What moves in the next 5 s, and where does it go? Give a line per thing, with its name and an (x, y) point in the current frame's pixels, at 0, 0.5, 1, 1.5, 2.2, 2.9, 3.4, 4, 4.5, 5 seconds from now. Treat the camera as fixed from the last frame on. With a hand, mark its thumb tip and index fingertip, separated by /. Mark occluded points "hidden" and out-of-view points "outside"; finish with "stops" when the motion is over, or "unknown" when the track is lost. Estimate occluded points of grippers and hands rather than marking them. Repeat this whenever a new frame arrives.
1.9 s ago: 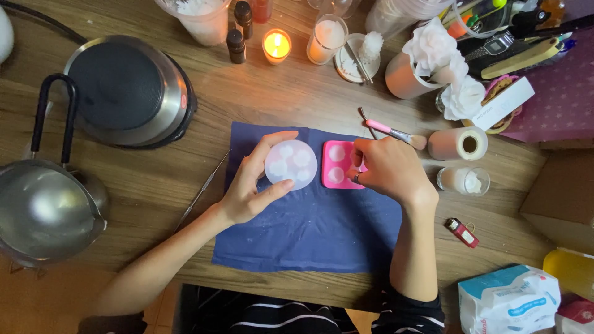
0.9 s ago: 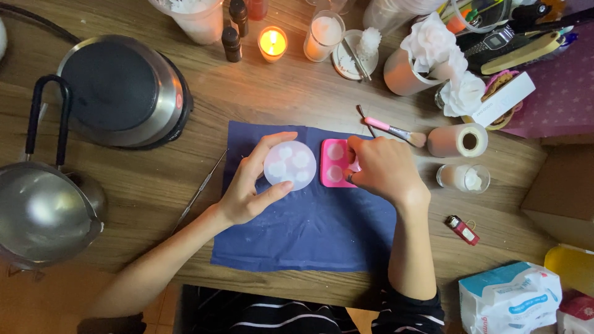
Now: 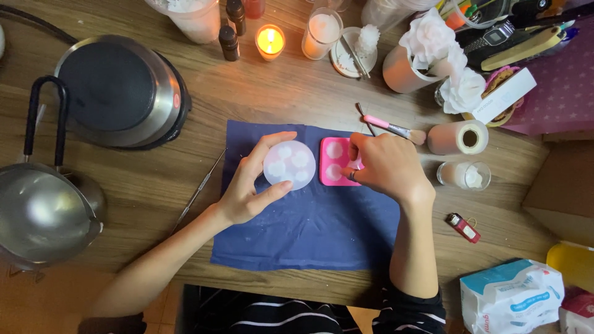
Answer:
round translucent silicone mold: (289, 165) (289, 164) (275, 143) (287, 159) (266, 165) (276, 155) (299, 152) (257, 165) (251, 160) (251, 158)
left hand: (287, 184)/(292, 136) (288, 185)/(290, 134) (277, 176)/(256, 119) (266, 180)/(264, 121) (234, 172)/(281, 152) (282, 188)/(265, 154) (271, 160)/(267, 143) (237, 128)/(279, 128) (208, 126)/(269, 112) (207, 126)/(266, 112)
right hand: (345, 172)/(360, 160) (351, 165)/(363, 156) (290, 180)/(302, 116) (277, 190)/(292, 131) (263, 205)/(289, 126) (309, 135)/(262, 127) (341, 133)/(282, 112) (244, 206)/(255, 141) (237, 217)/(240, 162) (238, 214)/(239, 163)

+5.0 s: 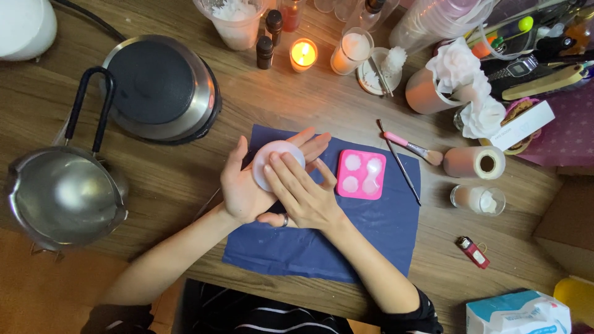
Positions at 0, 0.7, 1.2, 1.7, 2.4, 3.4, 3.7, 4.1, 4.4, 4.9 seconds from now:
round translucent silicone mold: (278, 165) (278, 163) (276, 164) (277, 163) (270, 160) (295, 164) (287, 158) (290, 161) (291, 162) (296, 163)
left hand: (241, 131)/(296, 123) (242, 129)/(295, 121) (242, 128)/(293, 121) (247, 129)/(296, 122) (251, 131)/(290, 123) (298, 156)/(308, 136) (292, 157)/(289, 125) (297, 156)/(294, 136) (298, 156)/(296, 139) (303, 160)/(294, 136)
right hand: (258, 218)/(265, 169) (255, 219)/(258, 171) (256, 210)/(270, 158) (255, 211)/(272, 155) (303, 183)/(320, 137) (312, 159)/(291, 159) (304, 166)/(296, 156) (308, 161)/(299, 161) (306, 161)/(299, 161) (312, 159)/(304, 166)

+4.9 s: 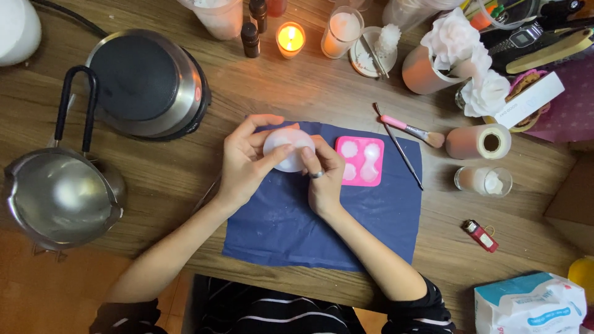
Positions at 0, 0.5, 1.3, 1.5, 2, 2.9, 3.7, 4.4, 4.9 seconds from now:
left hand: (294, 146)/(284, 122) (296, 145)/(298, 132) (291, 141)/(288, 125) (291, 142)/(288, 126) (293, 144)/(286, 137) (286, 140)/(295, 126) (289, 140)/(292, 122) (291, 143)/(294, 126) (285, 134)/(284, 125)
right hand: (305, 146)/(298, 154) (303, 146)/(299, 155) (291, 148)/(292, 143) (293, 148)/(293, 144) (312, 144)/(304, 146) (313, 143)/(310, 122) (297, 145)/(303, 132) (301, 143)/(297, 141) (301, 149)/(296, 142)

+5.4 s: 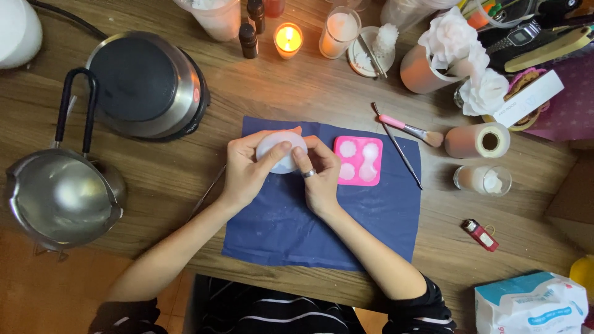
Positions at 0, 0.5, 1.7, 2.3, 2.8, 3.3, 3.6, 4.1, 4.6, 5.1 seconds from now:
round translucent silicone mold: (281, 152) (282, 151) (276, 148) (292, 138) (291, 140) (291, 141) (299, 141) (297, 143) (291, 150) (299, 156)
left hand: (294, 142)/(296, 137) (289, 138)/(293, 134) (290, 140)/(287, 127) (292, 146)/(285, 115) (289, 141)/(288, 118) (287, 143)/(289, 128) (298, 152)/(297, 128) (294, 151)/(295, 134) (287, 146)/(290, 140) (294, 151)/(300, 145)
right hand: (296, 147)/(290, 148) (291, 149)/(290, 150) (282, 154)/(289, 140) (290, 149)/(295, 142) (287, 153)/(297, 143) (286, 153)/(297, 146) (308, 147)/(308, 149) (306, 147)/(305, 152) (302, 151)/(301, 157) (306, 147)/(305, 154)

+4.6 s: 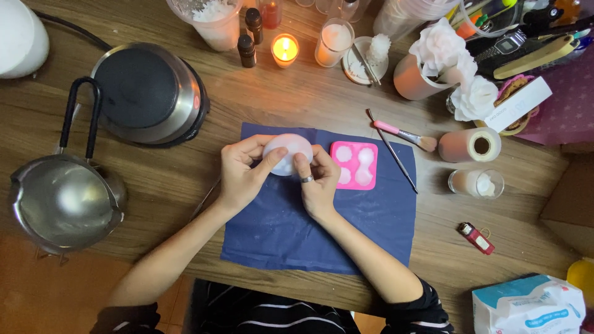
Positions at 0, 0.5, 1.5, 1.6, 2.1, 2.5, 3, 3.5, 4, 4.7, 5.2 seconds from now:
round translucent silicone mold: (288, 154) (296, 160) (281, 158) (281, 158) (281, 159) (281, 160) (275, 151) (272, 152) (278, 152) (276, 157) (282, 154)
left hand: (284, 149)/(287, 144) (290, 154)/(297, 149) (292, 151)/(288, 130) (293, 151)/(290, 133) (290, 151)/(289, 133) (290, 148)/(294, 137) (286, 149)/(280, 134) (279, 147)/(269, 138) (286, 150)/(279, 133) (277, 144)/(279, 138) (290, 154)/(285, 133)
right hand: (299, 154)/(298, 160) (302, 151)/(302, 158) (292, 155)/(288, 154) (291, 154)/(288, 154) (292, 153)/(288, 155) (308, 150)/(292, 156) (283, 156)/(282, 154) (281, 159)/(282, 156) (294, 152)/(289, 155) (291, 155)/(288, 158) (298, 151)/(293, 155)

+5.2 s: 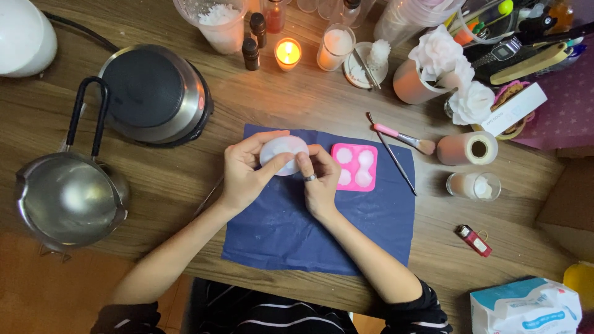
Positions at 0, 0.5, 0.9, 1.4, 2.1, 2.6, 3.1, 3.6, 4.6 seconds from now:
round translucent silicone mold: (284, 155) (281, 156) (282, 158) (293, 150) (290, 145) (294, 148) stops
left hand: (292, 155)/(287, 134) (289, 151)/(287, 140) (289, 149)/(288, 139) (289, 152)/(288, 123) (278, 139)/(282, 128) (288, 150)/(288, 134) (286, 150)/(283, 122) stops
right hand: (299, 152)/(294, 156) (297, 154)/(293, 159) (299, 154)/(294, 160) (314, 148)/(305, 153) (304, 151)/(299, 152) (303, 152)/(304, 156) (300, 156)/(303, 153) (305, 154)/(305, 156) (308, 153)/(303, 157)

